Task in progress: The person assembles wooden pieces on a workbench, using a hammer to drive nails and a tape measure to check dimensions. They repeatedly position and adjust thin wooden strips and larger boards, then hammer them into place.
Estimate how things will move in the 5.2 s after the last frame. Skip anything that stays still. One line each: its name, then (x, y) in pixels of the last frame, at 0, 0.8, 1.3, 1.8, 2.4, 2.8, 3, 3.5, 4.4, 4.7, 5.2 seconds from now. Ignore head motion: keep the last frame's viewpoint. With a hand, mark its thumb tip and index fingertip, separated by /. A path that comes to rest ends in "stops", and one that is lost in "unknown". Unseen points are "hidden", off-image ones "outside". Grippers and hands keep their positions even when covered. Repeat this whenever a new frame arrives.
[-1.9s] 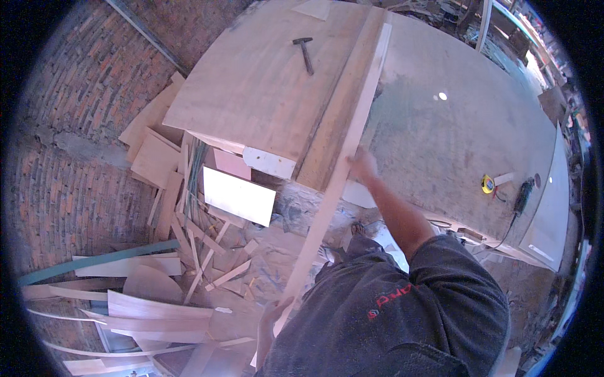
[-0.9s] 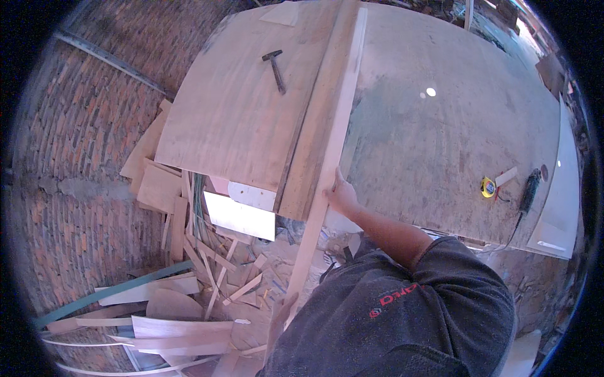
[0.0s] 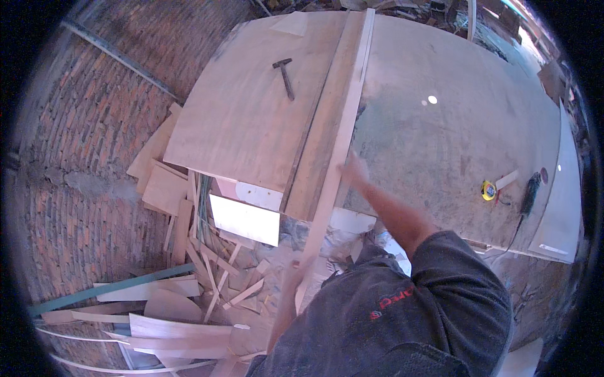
long thin wooden strip: (337, 162) (340, 154) (343, 138) (347, 131) (351, 133) (343, 137) (343, 139) (343, 134) (348, 121) (351, 110) (348, 112)
left hand: (310, 261)/(302, 266) (300, 286)/(301, 292) (306, 264)/(304, 272) (320, 231)/(317, 238) (304, 270)/(302, 277) (300, 281)/(300, 289) (301, 283)/(300, 291) (299, 277)/(300, 284) (311, 243)/(308, 252) (317, 223)/(313, 234) (321, 218)/(317, 229)
right hand: (338, 167)/(350, 147) (328, 215)/(343, 190) (336, 185)/(349, 161) (346, 150)/(354, 129) (351, 143)/(356, 126) (336, 175)/(346, 158) (326, 214)/(342, 190) (328, 211)/(342, 186) (340, 172)/(351, 148) (344, 152)/(353, 132) (324, 247)/(328, 216)

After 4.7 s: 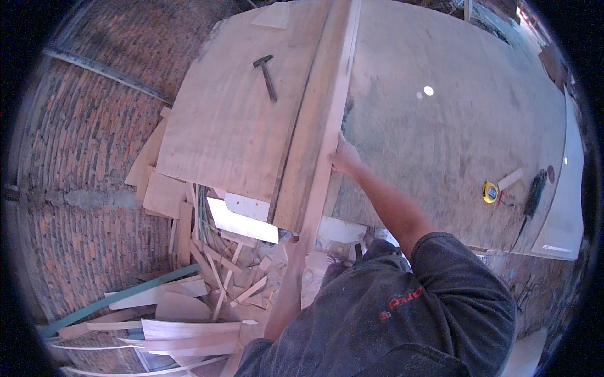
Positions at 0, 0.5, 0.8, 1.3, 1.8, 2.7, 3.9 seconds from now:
long thin wooden strip: (338, 108) (333, 113) stops
left hand: (308, 230)/(306, 240) (312, 225)/(310, 234) (305, 246)/(294, 240) (310, 240)/(311, 222) stops
right hand: (334, 154)/(342, 131) (316, 254)/(318, 224) (316, 249)/(321, 221) (315, 245)/(320, 220) stops

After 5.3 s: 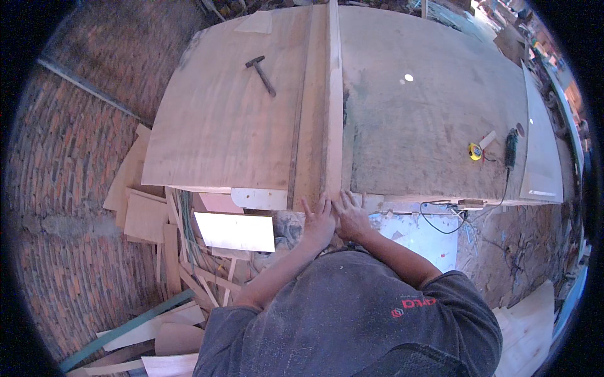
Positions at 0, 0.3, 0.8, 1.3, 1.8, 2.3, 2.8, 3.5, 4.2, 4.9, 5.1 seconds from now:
long thin wooden strip: (336, 104) (335, 100) (336, 94) (336, 86) (336, 78) (336, 71) (336, 67) (335, 58) (335, 55) stops
left hand: (331, 222)/(333, 208) (333, 216)/(332, 205) (333, 201)/(332, 191) (332, 185)/(332, 175) (331, 165)/(331, 156) (325, 152)/(322, 148) (324, 147)/(321, 146) (331, 127)/(330, 127) (329, 120)/(327, 120) (328, 110)/(328, 109) (329, 108)/(328, 108)
right hand: (338, 225)/(336, 201) (340, 218)/(336, 194) (337, 201)/(335, 179) (339, 189)/(336, 164) (339, 168)/(337, 147) (334, 150)/(336, 131) (334, 151)/(336, 136) (340, 128)/(341, 117) (341, 121)/(342, 116) (340, 111)/(342, 110) (340, 111)/(342, 110)

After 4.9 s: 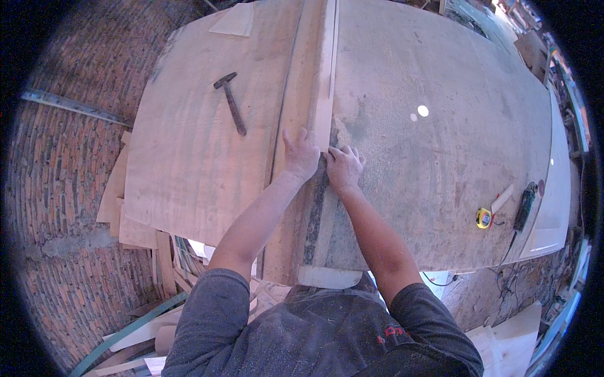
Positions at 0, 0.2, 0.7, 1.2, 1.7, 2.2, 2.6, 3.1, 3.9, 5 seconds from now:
long thin wooden strip: (327, 70) (327, 70) (326, 70) (326, 66) (325, 67) (327, 69) (327, 64) (327, 51) (326, 41) (326, 43)
left hand: (313, 152)/(313, 149) (314, 149)/(313, 147) (313, 144)/(312, 144) (313, 141)/(313, 138) (311, 143)/(311, 143) (310, 139)/(310, 136) (311, 130)/(312, 126) (309, 117)/(311, 113) (314, 106)/(315, 104) (314, 102)/(315, 102)
right hand: (327, 154)/(331, 150) (327, 152)/(332, 149) (327, 150)/(332, 146) (325, 146)/(329, 139) (329, 147)/(330, 141) (338, 144)/(343, 140) (413, 194)/(420, 189) (427, 211)/(434, 207) stops

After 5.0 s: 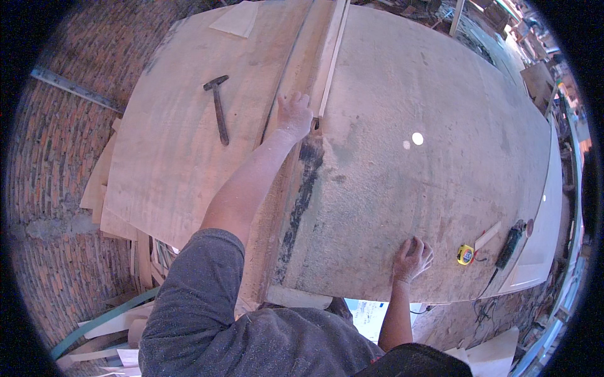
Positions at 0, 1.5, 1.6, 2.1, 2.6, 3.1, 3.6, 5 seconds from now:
long thin wooden strip: (327, 55) (326, 59) (326, 59) (327, 58) (329, 47) (380, 53) (427, 174) (400, 259)
left hand: (305, 117)/(306, 116) (304, 118)/(304, 117) (304, 118)/(304, 117) (304, 118)/(303, 117) (302, 110)/(300, 104) (343, 114)/(341, 114) (389, 245)/(392, 249) (357, 318)/(350, 306)
right hand: (408, 242)/(417, 238) (408, 242)/(417, 239) (408, 242)/(417, 239) (408, 242)/(417, 239) (408, 241)/(416, 239) (404, 241)/(413, 238) (424, 311)/(426, 311) (381, 355)/(379, 351)

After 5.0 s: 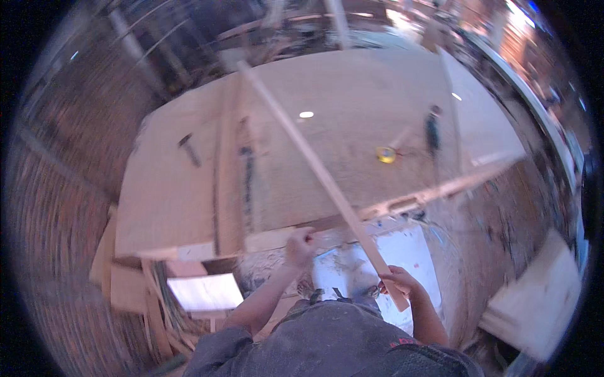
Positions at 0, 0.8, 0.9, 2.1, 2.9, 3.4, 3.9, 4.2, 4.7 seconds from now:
long thin wooden strip: (323, 175) (430, 272) (434, 267) (538, 305) hidden hidden hidden hidden hidden
left hand: (320, 235)/(312, 231) (380, 157)/(383, 165) (387, 154)/(389, 162) (498, 337)/(503, 332) (461, 322)/(463, 315) (458, 333)/(455, 322) (462, 338)/(458, 330) (460, 336)/(456, 329) (448, 335)/(443, 327)
right hand: (380, 275)/(379, 276) (445, 344)/(460, 340) (446, 343)/(462, 340) (525, 353)/(529, 355) unknown

